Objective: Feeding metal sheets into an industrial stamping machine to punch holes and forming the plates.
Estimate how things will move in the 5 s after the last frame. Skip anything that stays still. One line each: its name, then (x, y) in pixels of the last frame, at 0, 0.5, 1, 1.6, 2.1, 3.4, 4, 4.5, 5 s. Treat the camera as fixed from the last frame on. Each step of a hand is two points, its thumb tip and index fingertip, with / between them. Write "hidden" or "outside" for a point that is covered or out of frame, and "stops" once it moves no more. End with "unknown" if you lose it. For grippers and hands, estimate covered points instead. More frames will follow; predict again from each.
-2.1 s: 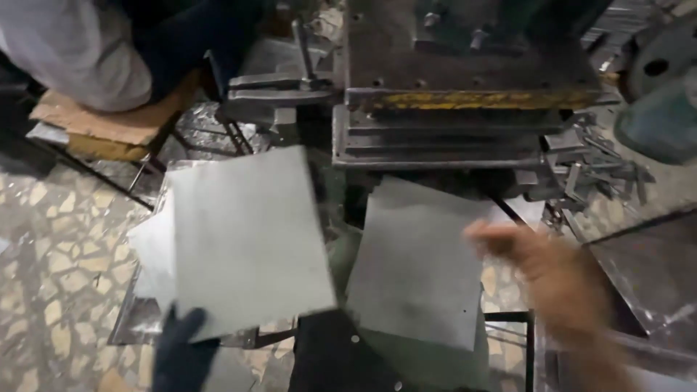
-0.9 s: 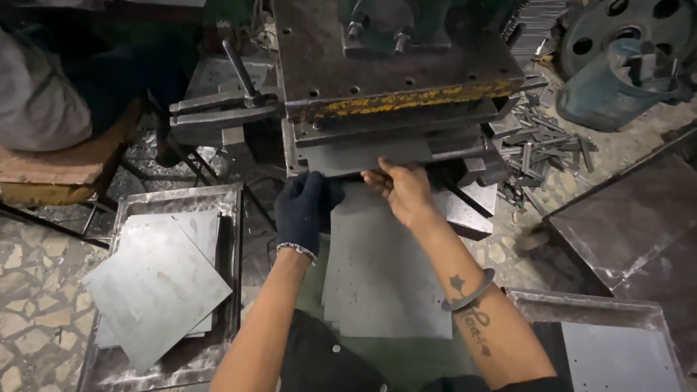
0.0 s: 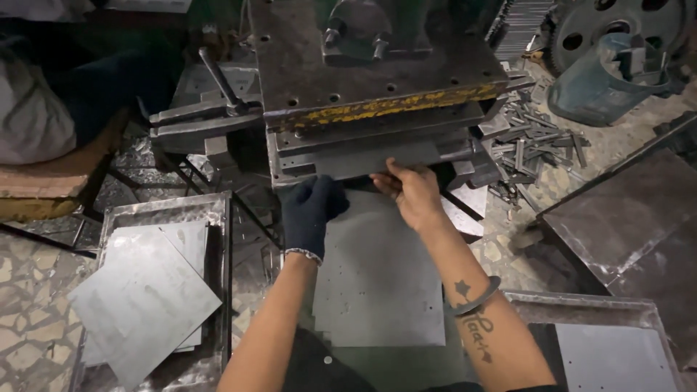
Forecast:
grey metal sheet: (376, 156) (381, 155) (382, 156) (388, 182) (377, 268) (386, 279) stops
grey metal sheet: (145, 305) (145, 305) (145, 305) (145, 305) (145, 305) hidden (318, 209) (357, 160) (355, 161)
left hand: (331, 174)/(328, 178) (335, 178)/(333, 182) (336, 176)/(336, 185) (333, 224)/(335, 218) (313, 321)/(305, 318) unknown
right hand: (390, 158)/(397, 166) (391, 155)/(397, 165) (391, 154)/(397, 162) (403, 198)/(398, 215) (402, 336)/(389, 349) (335, 302)/(327, 282) (357, 259)/(348, 246) (381, 163)/(385, 169) (377, 157)/(381, 161)

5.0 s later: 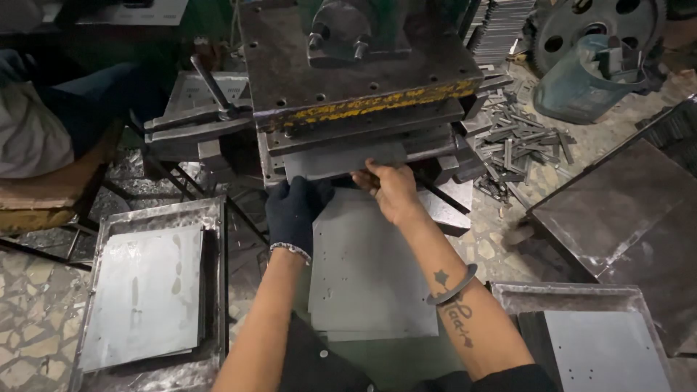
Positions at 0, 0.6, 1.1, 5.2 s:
grey metal sheet: (344, 160) (362, 153) (365, 154) (366, 267)
left hand: (302, 180)/(304, 182) (329, 166)/(317, 171) (329, 166)/(316, 171) (200, 319)/(168, 303)
right hand: (368, 158)/(372, 162) (388, 153)/(390, 155) (390, 154)/(393, 155) unknown

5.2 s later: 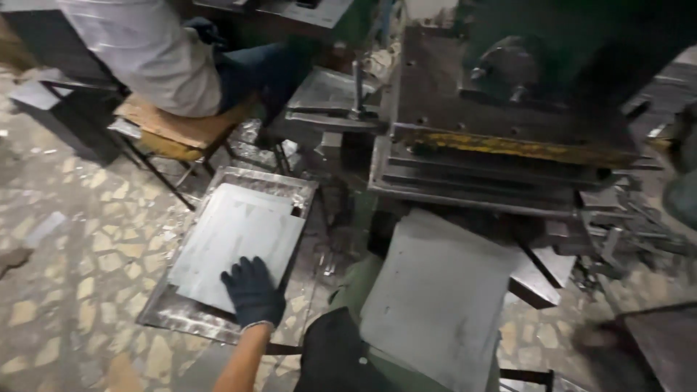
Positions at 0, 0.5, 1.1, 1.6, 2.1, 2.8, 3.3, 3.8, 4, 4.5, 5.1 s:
grey metal sheet: (240, 248) (231, 249) (337, 230) (470, 216) (474, 197) (486, 200) (489, 204) (491, 208) (482, 250) (451, 311) (451, 311)
left hand: (272, 286)/(254, 260) (255, 273)/(245, 258) (286, 250)/(289, 247) (417, 220)/(413, 221) (429, 202)/(428, 204) (440, 207)/(439, 207) (444, 205)/(443, 209) (433, 234)/(434, 229) (415, 306)/(409, 302) (362, 328)/(353, 326) (274, 280)/(266, 274)

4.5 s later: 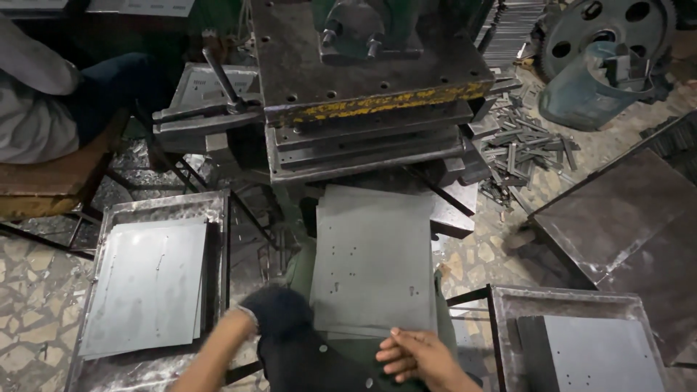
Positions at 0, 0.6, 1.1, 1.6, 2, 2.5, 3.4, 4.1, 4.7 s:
grey metal sheet: (146, 287) (146, 287) (146, 287) (77, 299) (31, 258) (295, 209) (370, 148) (371, 149) (375, 153)
left hand: (305, 313)/(298, 314) (203, 302)/(192, 299) (143, 272)/(110, 270) (204, 297)/(180, 283) (79, 281)/(79, 279) (281, 226)/(288, 222) (331, 168)/(327, 170) (339, 167)/(339, 173) (341, 167)/(342, 177)
right hand: (396, 330)/(383, 345) (400, 315)/(386, 326) (394, 309)/(381, 318) (397, 306)/(385, 315) (383, 304)/(373, 316) (356, 271)/(344, 271) (373, 157)/(380, 165) (380, 156)/(386, 164) (381, 157)/(391, 166)

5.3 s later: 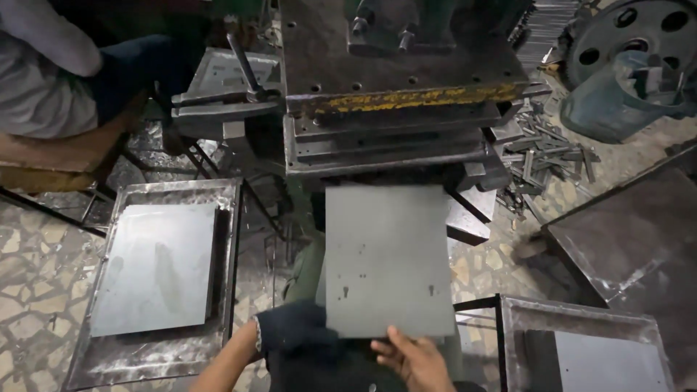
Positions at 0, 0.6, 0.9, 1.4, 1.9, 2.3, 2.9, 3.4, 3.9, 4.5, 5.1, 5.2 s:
grey metal sheet: (389, 261) (372, 270) (372, 270) (372, 270) (372, 270) (372, 270) (372, 270) (372, 270) (372, 270) (372, 270) (372, 270) hidden
grey metal sheet: (156, 268) (156, 268) (156, 268) (144, 265) (157, 221) (317, 205) (369, 154) (387, 153) (389, 154) (395, 157) (391, 226) (391, 254)
left hand: (332, 337)/(317, 333) (179, 223)/(151, 214) (219, 297)/(184, 286) (195, 292)/(182, 277) (92, 298)/(94, 280) (255, 249)/(251, 234) (324, 167)/(322, 168) (338, 167)/(336, 170) (350, 166)/(348, 168) (349, 166)/(347, 170) (340, 310)/(333, 309) (333, 330)/(322, 325)
right hand: (396, 330)/(385, 332) (410, 315)/(396, 326) (400, 315)/(388, 324) (389, 305)/(376, 315) (381, 307)/(368, 315) (358, 296)/(344, 295) (384, 161)/(387, 167) (399, 161)/(404, 167) (403, 162)/(412, 169) (404, 162)/(411, 169) (417, 300)/(406, 302) (410, 330)/(403, 330)

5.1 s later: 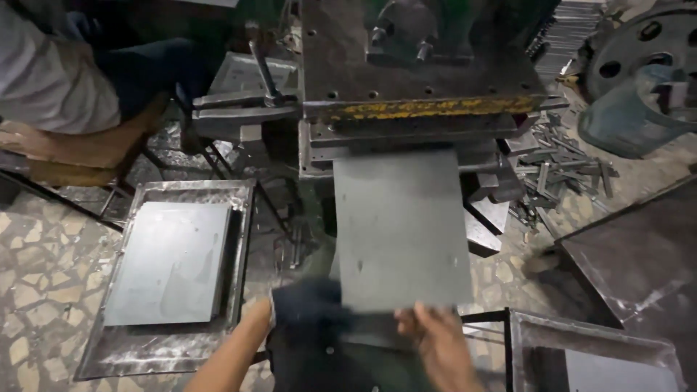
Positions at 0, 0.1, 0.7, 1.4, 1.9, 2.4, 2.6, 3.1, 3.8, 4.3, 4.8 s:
grey metal sheet: (401, 231) (400, 259) (374, 277) (374, 277) (374, 277) (374, 277) (374, 277) (374, 277) (374, 277) (374, 277) hidden
grey metal sheet: (168, 262) (168, 262) (168, 262) (127, 241) (329, 204) (388, 157) (395, 158) (399, 161) (402, 162) (403, 159) (403, 269)
left hand: (347, 312)/(339, 311) (339, 332)/(328, 326) (192, 211)/(162, 199) (168, 287)/(157, 273) (275, 226)/(277, 217) (332, 171)/(333, 176) (345, 169)/(342, 170) (350, 172)/(346, 172) (353, 173)/(352, 176) (356, 169)/(355, 176) (336, 338)/(329, 334)
right hand: (424, 306)/(412, 308) (416, 336)/(409, 335) (424, 314)/(409, 321) (398, 313)/(387, 321) (371, 283)/(359, 275) (398, 163)/(401, 169) (400, 160)/(404, 169) (407, 164)/(410, 167) (409, 164)/(412, 167) (409, 160)/(410, 167) (412, 340)/(410, 330)

